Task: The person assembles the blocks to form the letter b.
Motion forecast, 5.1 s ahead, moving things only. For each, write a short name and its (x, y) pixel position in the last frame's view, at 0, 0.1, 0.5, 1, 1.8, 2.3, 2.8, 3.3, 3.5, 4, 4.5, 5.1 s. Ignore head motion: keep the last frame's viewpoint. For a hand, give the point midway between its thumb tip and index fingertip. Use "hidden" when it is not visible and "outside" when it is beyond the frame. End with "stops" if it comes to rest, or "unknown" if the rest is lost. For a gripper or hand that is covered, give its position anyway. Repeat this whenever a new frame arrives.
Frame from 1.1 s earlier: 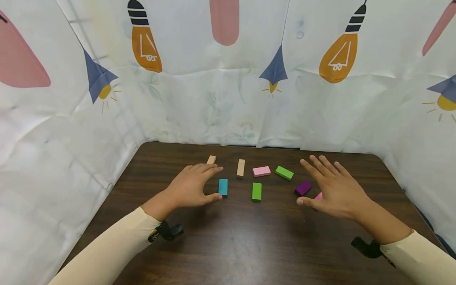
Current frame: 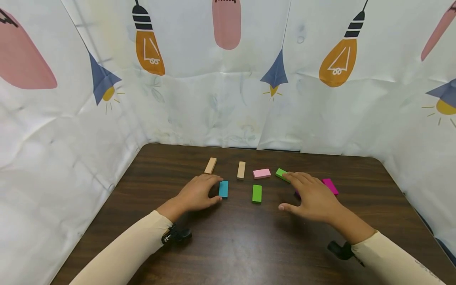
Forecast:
blue block: (224, 189) (224, 189) (224, 189) (224, 189) (227, 193) (229, 201) (235, 215) (237, 227) (237, 230) stops
left hand: (215, 191) (215, 191) (216, 191) (215, 191) (218, 196) (219, 204) (225, 218) (228, 231) (228, 234) stops
right hand: (276, 192) (275, 192) (271, 194) (267, 194) (263, 193) (261, 193) unknown

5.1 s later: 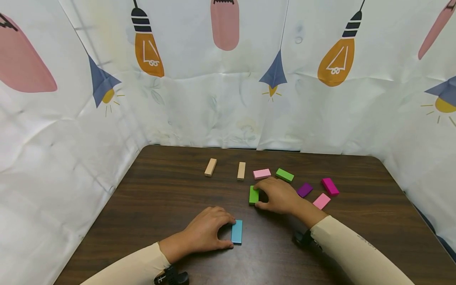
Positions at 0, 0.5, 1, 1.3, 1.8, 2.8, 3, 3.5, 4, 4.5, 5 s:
green block: (254, 196) (248, 200) (243, 205) (241, 207) (239, 209) stops
right hand: (249, 199) (242, 204) (237, 208) (234, 210) (233, 213) (233, 213) (235, 206) (239, 186) (237, 176) (235, 172) (234, 173)

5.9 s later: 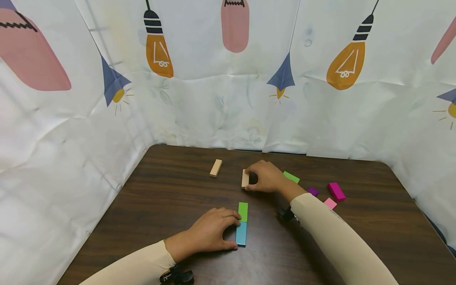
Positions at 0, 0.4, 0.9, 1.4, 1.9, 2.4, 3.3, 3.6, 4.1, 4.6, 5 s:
plain wooden block: (245, 179) (245, 185) (244, 191) stops
right hand: (238, 181) (239, 187) (237, 193) (237, 195) (238, 194) (237, 194) (224, 173) (220, 169) (213, 167) (208, 168) (207, 170)

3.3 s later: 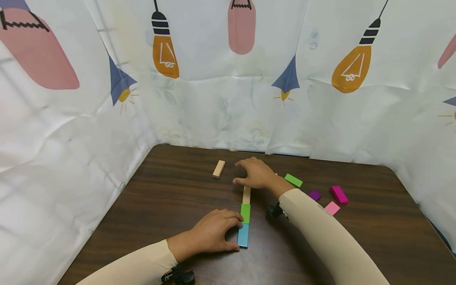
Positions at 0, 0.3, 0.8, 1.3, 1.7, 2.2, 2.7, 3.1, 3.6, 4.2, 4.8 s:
plain wooden block: (219, 169) (219, 169) (219, 169) (218, 169) (218, 168) (219, 168) (230, 165) (241, 168) (247, 173) (247, 175) (247, 177)
right hand: (227, 174) (223, 170) (217, 168) (211, 169) (210, 171) (212, 170) (223, 167) (234, 170) (241, 174) (241, 178) (241, 178)

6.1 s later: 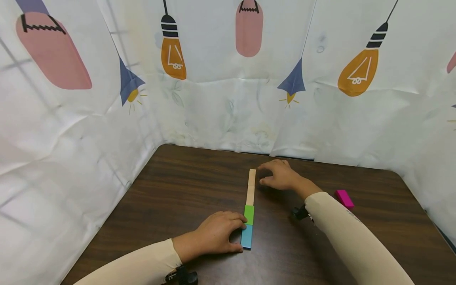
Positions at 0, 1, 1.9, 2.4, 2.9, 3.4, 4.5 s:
light pink block: (274, 181) (274, 181) (273, 180) (273, 183) (272, 188) (270, 193) (263, 200)
right hand: (253, 176) (267, 181) (266, 182) (267, 184) (265, 190) (263, 195) (256, 202)

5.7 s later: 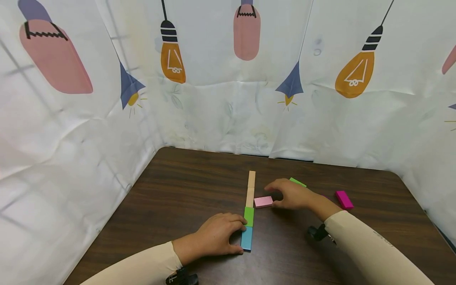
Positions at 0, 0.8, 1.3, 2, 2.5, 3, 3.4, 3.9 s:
green block: (298, 183) (298, 183) (297, 185) (295, 185) (293, 188) (293, 194) (291, 198) (288, 201)
right hand: (263, 199) (288, 187) (289, 185) (289, 185) (287, 190) (287, 196) (284, 200) (281, 204)

